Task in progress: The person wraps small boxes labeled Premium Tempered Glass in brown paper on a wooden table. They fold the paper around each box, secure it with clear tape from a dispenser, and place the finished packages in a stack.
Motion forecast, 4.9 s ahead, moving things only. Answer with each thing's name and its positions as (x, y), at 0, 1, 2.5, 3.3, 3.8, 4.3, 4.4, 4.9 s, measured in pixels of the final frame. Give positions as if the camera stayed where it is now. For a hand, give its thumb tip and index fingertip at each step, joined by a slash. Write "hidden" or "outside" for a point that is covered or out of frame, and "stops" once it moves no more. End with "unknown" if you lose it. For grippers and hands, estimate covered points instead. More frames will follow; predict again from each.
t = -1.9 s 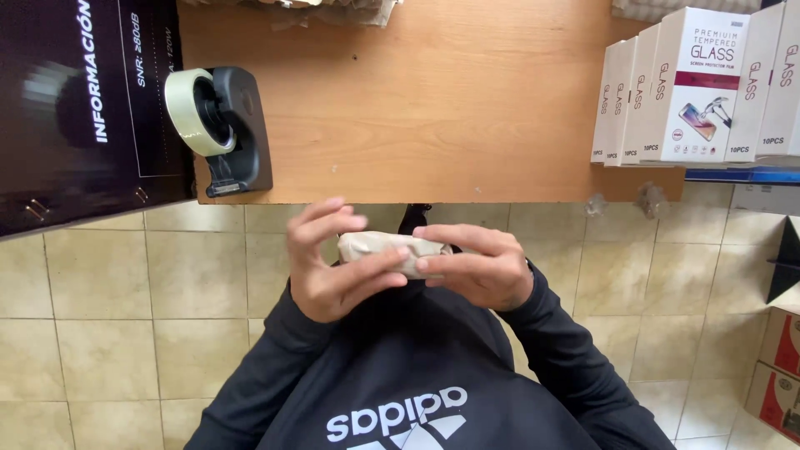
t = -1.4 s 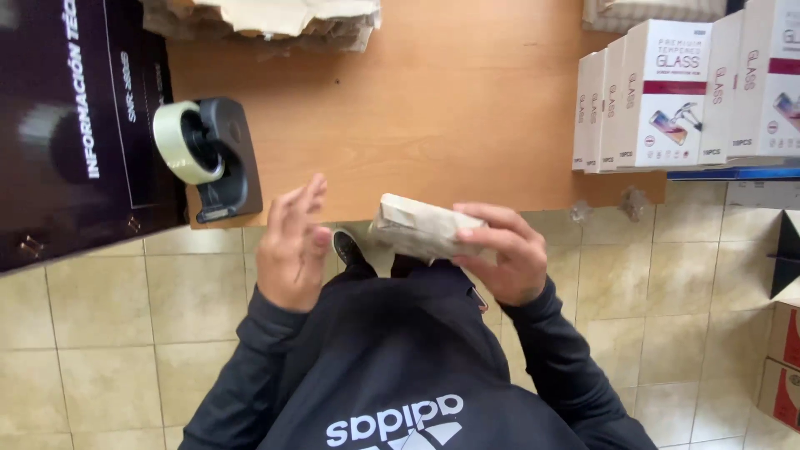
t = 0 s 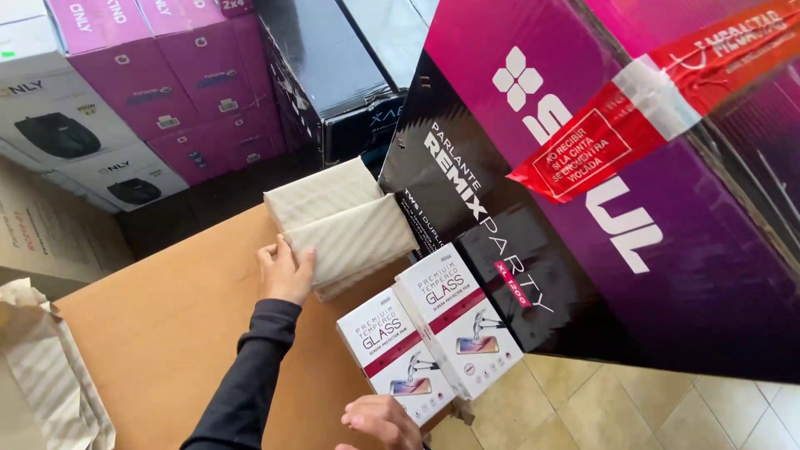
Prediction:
brown wrapping paper sheet: hidden hidden outside outside (269, 354) (262, 385) (241, 396) outside
brown wrapping paper sheet: (35, 375) (35, 375) (47, 355) (228, 403) (14, 368) outside stops
left hand: (310, 248)/(278, 236) (102, 398)/(127, 351) outside outside outside outside outside outside
right hand: (331, 447)/(353, 419) outside (82, 361)/(97, 350) (277, 384)/(281, 382) (318, 365)/(322, 360) (305, 373)/(310, 371) (307, 371)/(313, 368) (320, 407)/(327, 402)

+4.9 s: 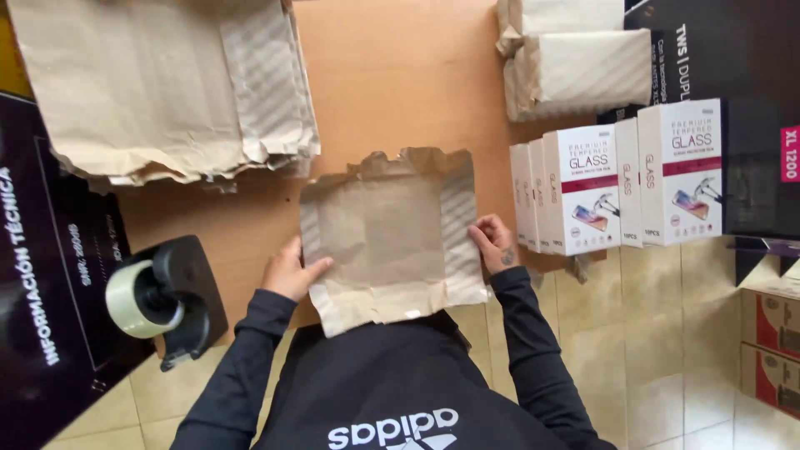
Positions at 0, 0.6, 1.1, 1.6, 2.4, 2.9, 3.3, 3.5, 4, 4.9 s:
brown wrapping paper sheet: (390, 241) (399, 226) (399, 226) (399, 226) (399, 226) (409, 227) (410, 225) (412, 227) (413, 220) (402, 231)
white tempered glass box: (685, 171) (685, 171) (669, 172) (685, 195) (400, 223) (386, 227) (408, 225) (411, 226) (415, 222) hidden
left hand: (331, 259)/(315, 240) (463, 258)/(428, 240) (692, 143)/(690, 87) (737, 149)/(762, 104) (322, 228)/(289, 204) (366, 249)/(353, 250) (409, 244)/(397, 243) (396, 255)/(397, 242) (424, 259)/(409, 227) (400, 195)/(360, 169)
right hand: (471, 224)/(476, 223) (551, 261)/(563, 252) (702, 264)/(726, 253) (750, 299)/(761, 278) (432, 272)/(429, 239) (409, 271)/(413, 222) (414, 268)/(415, 223) (414, 264)/(414, 234) (458, 247)/(475, 253) (397, 276)/(408, 271)

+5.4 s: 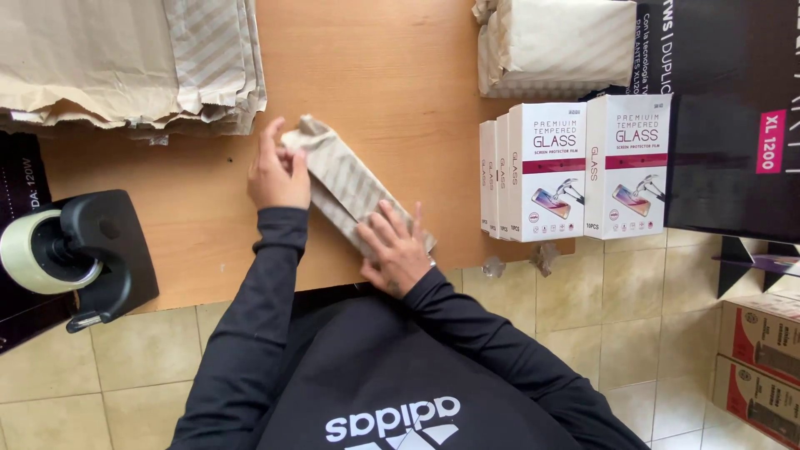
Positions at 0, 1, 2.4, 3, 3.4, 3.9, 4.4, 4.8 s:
brown wrapping paper sheet: (352, 190) (323, 209) (281, 210) (283, 213) (275, 219) (293, 210) stops
left hand: (301, 154)/(281, 122) (227, 281)/(180, 256) (91, 330)/(87, 333) (133, 369)/(123, 372) (275, 259)/(253, 222) (304, 232)/(299, 214) (307, 231)/(300, 220) (291, 230)/(294, 216)
right hand: (368, 259)/(357, 225) (379, 232)/(360, 216) (328, 252)/(311, 231) (331, 250)/(319, 233) (332, 247)/(324, 230) (340, 246)/(333, 232) (333, 242)/(319, 229) (333, 244)/(318, 231)

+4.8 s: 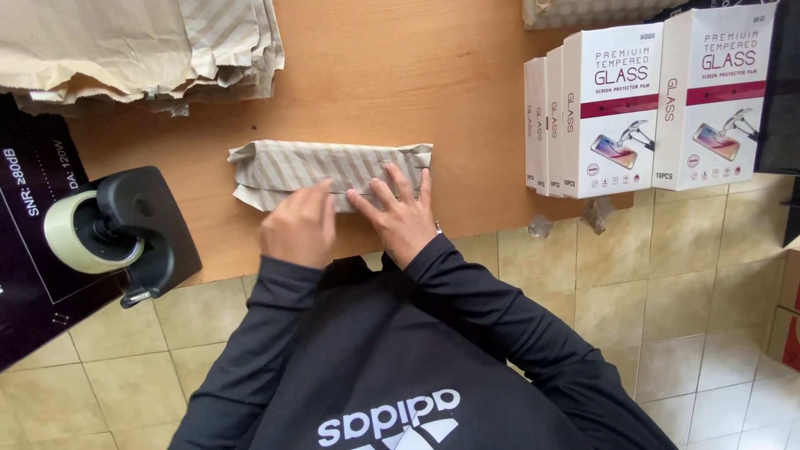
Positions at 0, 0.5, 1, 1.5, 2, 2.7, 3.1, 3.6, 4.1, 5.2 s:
brown wrapping paper sheet: (331, 174) (331, 177) (344, 193) (340, 194) (340, 192) (330, 195) (327, 197) (330, 196) (324, 194) (335, 228)
left hand: (327, 196)/(328, 181) (364, 225)/(319, 175) (390, 229)/(387, 164) (380, 229)/(411, 181) (405, 220)/(413, 186) (406, 221)/(408, 189) (406, 224)/(409, 190) (406, 223)/(412, 185) (404, 221)/(399, 167) (369, 217)/(320, 175)
right hand: (370, 208)/(354, 195) (373, 210)/(356, 196) (419, 162)/(425, 127) (409, 172)/(417, 154) (418, 225)/(420, 185) (406, 198)/(403, 152) (405, 199)/(411, 172) (413, 181)/(409, 178) (392, 185)/(413, 175) (358, 190)/(345, 183)

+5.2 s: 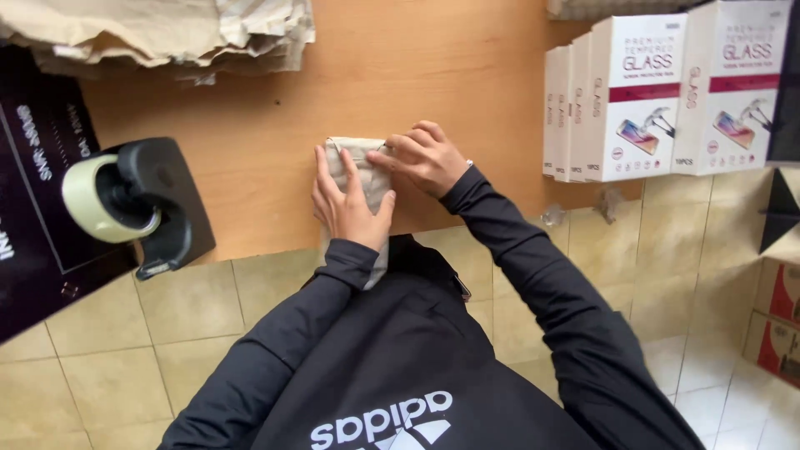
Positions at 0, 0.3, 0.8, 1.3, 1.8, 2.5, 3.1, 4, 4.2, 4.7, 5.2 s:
brown wrapping paper sheet: (359, 204) (348, 217) (341, 218) (339, 217) (336, 219) (345, 221) (350, 216) (341, 200) (347, 202) (345, 185) (352, 197)
left hand: (391, 195)/(346, 149) (311, 219)/(290, 192) (149, 249)/(141, 243) (149, 277)/(160, 275) (175, 273)/(169, 279) (339, 173)/(305, 141) (333, 163)/(305, 145) (290, 169)/(270, 154) (283, 204)/(262, 205) (369, 185)/(317, 143) (368, 146)/(365, 136)
right hand: (385, 165)/(372, 157) (378, 166)/(355, 160) (346, 189)/(346, 157) (340, 188)/(342, 154) (336, 190)/(341, 156) (336, 194)/(351, 158) (341, 195)/(345, 159) (402, 207)/(414, 181) (407, 211)/(432, 183) (383, 145)/(406, 105) (392, 159)/(401, 153)

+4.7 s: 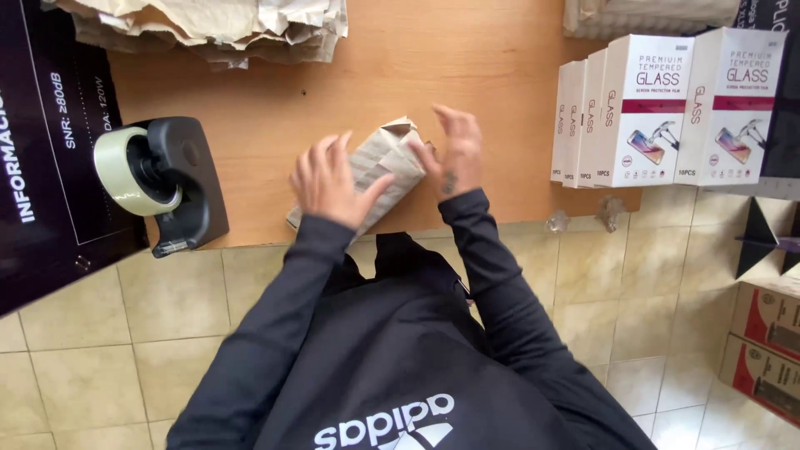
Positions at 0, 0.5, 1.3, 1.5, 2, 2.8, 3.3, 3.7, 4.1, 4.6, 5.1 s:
brown wrapping paper sheet: (369, 175) (372, 190) (382, 219) (381, 222) (379, 226) (374, 240) (375, 244) (353, 246) (306, 255) (271, 263) (274, 262)
left hand: (393, 176)/(347, 132) (393, 140)/(387, 132) (370, 162)/(366, 158) (356, 152)/(362, 143) (358, 166)/(362, 155) (363, 197)/(361, 188) (365, 203)/(359, 189) (328, 221)/(321, 204) (136, 245)/(130, 237) (143, 234)/(160, 246) (184, 247)/(182, 256)
right hand: (407, 140)/(433, 102) (413, 156)/(420, 151) (391, 159)/(387, 152) (386, 162)/(389, 157) (396, 156)/(397, 150) (389, 196)/(395, 180) (395, 194)/(399, 175) (366, 196)/(358, 183) (322, 207)/(316, 192) (291, 217)/(288, 202) (298, 219)/(295, 202)

